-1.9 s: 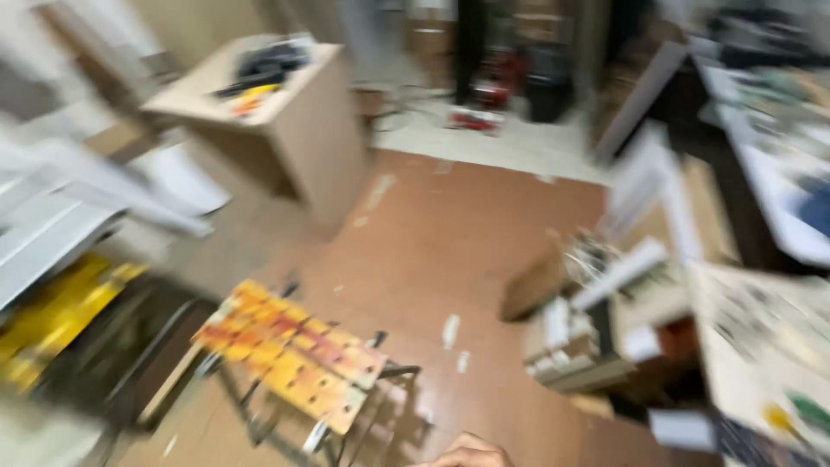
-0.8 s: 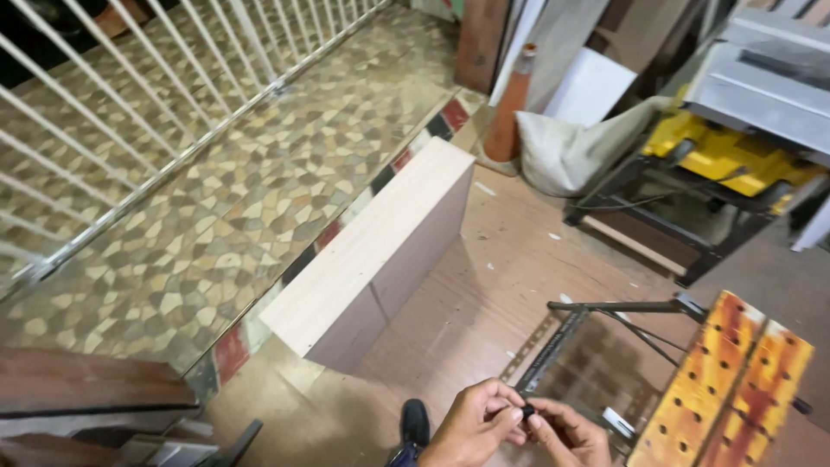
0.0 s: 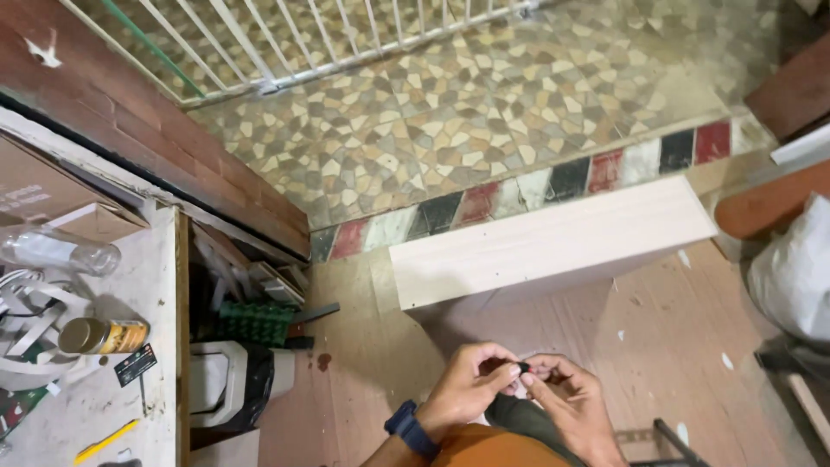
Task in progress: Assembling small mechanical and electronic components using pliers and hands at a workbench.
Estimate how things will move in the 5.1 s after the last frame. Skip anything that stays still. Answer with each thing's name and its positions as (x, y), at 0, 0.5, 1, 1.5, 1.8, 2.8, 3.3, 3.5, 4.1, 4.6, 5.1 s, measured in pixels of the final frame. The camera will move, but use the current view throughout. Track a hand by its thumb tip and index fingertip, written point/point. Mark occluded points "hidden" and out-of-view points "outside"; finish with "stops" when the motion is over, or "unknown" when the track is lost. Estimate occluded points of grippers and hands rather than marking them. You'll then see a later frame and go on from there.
small black and red rocker switch: (524, 368) (520, 319) (396, 360) outside outside outside outside outside outside outside outside
left hand: (519, 366)/(521, 368) (520, 322)/(521, 322) (394, 368)/(391, 369) outside outside outside outside unknown
right hand: (527, 382)/(526, 369) (526, 327)/(520, 314) (410, 363)/(393, 355) outside outside unknown

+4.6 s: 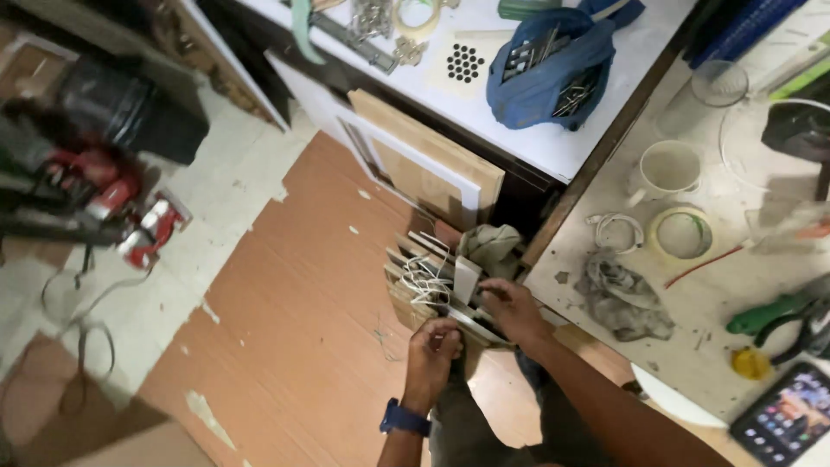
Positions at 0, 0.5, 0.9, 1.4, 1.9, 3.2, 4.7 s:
small black and red rocker switch: (481, 297) (468, 260) (468, 261) (470, 264) (476, 263) stops
left hand: (454, 333)/(458, 328) (457, 264)/(466, 247) (460, 260)/(470, 254) (466, 265)/(472, 255) (473, 255)/(483, 252) (473, 264)/(487, 264) (474, 264)/(486, 265)
right hand: (482, 296)/(476, 290) (472, 261)/(469, 255) (471, 262)/(467, 251) (476, 267)/(474, 258) (480, 266)/(478, 259) (480, 278)/(486, 263) (477, 277)/(483, 264)

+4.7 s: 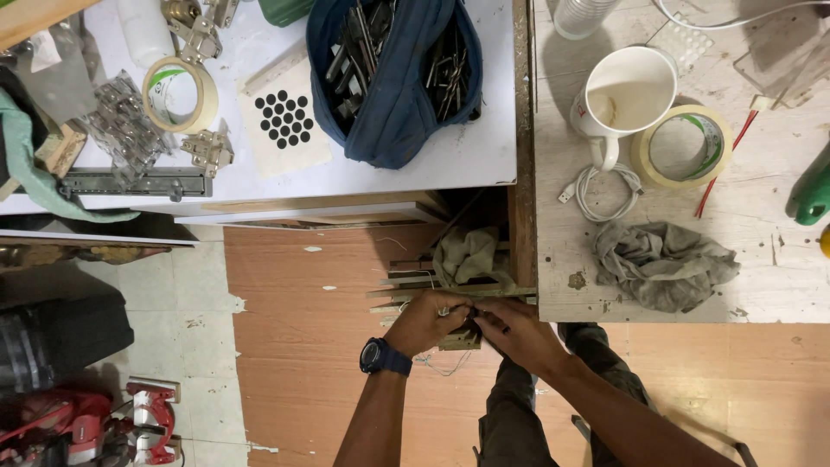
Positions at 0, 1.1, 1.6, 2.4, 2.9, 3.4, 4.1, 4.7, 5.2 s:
small black and red rocker switch: (472, 311) outside outside outside outside outside outside outside outside
left hand: (465, 313)/(476, 302) outside outside outside outside outside outside outside outside
right hand: (477, 321)/(473, 301) outside outside outside outside outside outside outside outside

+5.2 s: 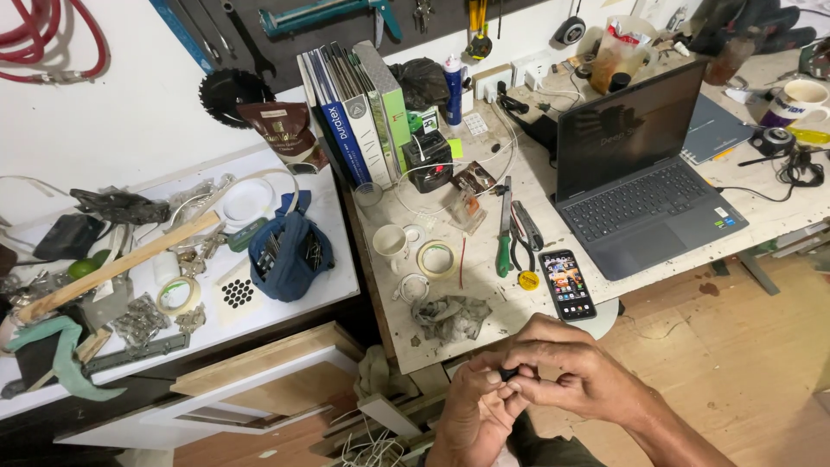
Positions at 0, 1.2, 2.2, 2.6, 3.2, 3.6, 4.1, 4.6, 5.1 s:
small black and red rocker switch: (508, 374) (517, 369) (524, 363) (508, 377) (529, 353) (511, 354) (514, 353) (479, 349) (506, 358)
left hand: (502, 375)/(508, 361) (510, 369)/(510, 356) (516, 367)/(514, 349) (496, 384)/(499, 363) (504, 362)/(505, 344) (514, 359)/(515, 344) (512, 358)/(514, 344) (479, 354)/(484, 339) (505, 360)/(506, 347)
right hand: (514, 380)/(498, 362) (521, 376)/(512, 357) (526, 379)/(519, 358) (516, 390)/(519, 379) (534, 366)/(529, 348) (527, 364)/(514, 342) (525, 356)/(517, 354) (528, 346)/(518, 359) (538, 363)/(529, 350)

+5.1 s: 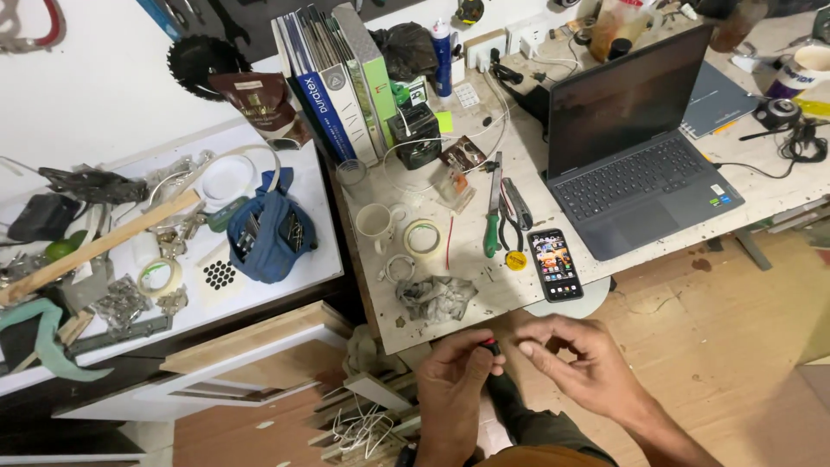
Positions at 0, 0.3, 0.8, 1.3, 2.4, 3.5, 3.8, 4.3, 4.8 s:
small black and red rocker switch: (490, 348) (503, 354) (500, 357) (499, 353) (451, 382) (540, 298) (565, 275) (786, 360) outside
silver and black utility knife: (517, 204) (517, 204) (517, 204) (517, 204) (517, 204) (537, 193) (615, 249) outside outside
left hand: (489, 350)/(491, 336) (508, 363)/(499, 348) (496, 362)/(496, 347) (497, 358)/(495, 345) (451, 384)/(456, 365) (496, 335)/(485, 321) (562, 275)/(579, 267) (786, 357)/(813, 356) outside
right hand: (522, 353)/(514, 340) (516, 368)/(503, 344) (517, 372)/(502, 346) (522, 363)/(509, 339) (457, 390)/(452, 384) (545, 206)/(530, 206) (635, 270)/(606, 271) outside/(802, 400) outside

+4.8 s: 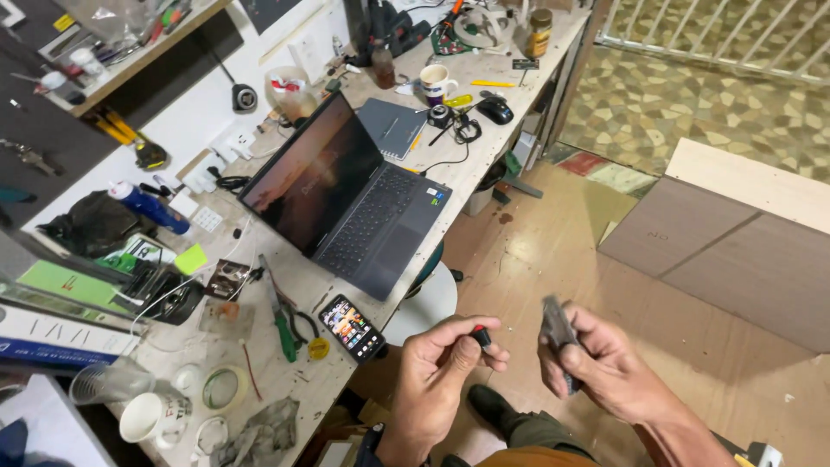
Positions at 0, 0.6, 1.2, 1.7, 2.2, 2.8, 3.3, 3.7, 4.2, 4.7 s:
small black and red rocker switch: (481, 336) (536, 323) (541, 338) (531, 333) (510, 317) (519, 319) (517, 316) (523, 318) (548, 329) (551, 340)
silver and black utility knife: (562, 342) (589, 296) (590, 309) (594, 334) (598, 339) (587, 339) (590, 342) (607, 336) (589, 325) (578, 333)
left hand: (476, 336)/(499, 322) (537, 327)/(548, 313) (539, 339)/(553, 327) (534, 338)/(542, 317) (508, 319)/(522, 305) (518, 320)/(529, 305) (515, 317)/(530, 302) (523, 319)/(536, 305) (545, 328)/(559, 317) (552, 333)/(565, 319)
right hand: (565, 355)/(550, 353) (550, 317)/(557, 310) (550, 328)/(561, 320) (567, 356)/(552, 350) (592, 347)/(566, 351) (585, 344)/(554, 323) (587, 355)/(551, 318) (615, 332)/(562, 319) (549, 348)/(573, 348) (544, 362)/(569, 349)

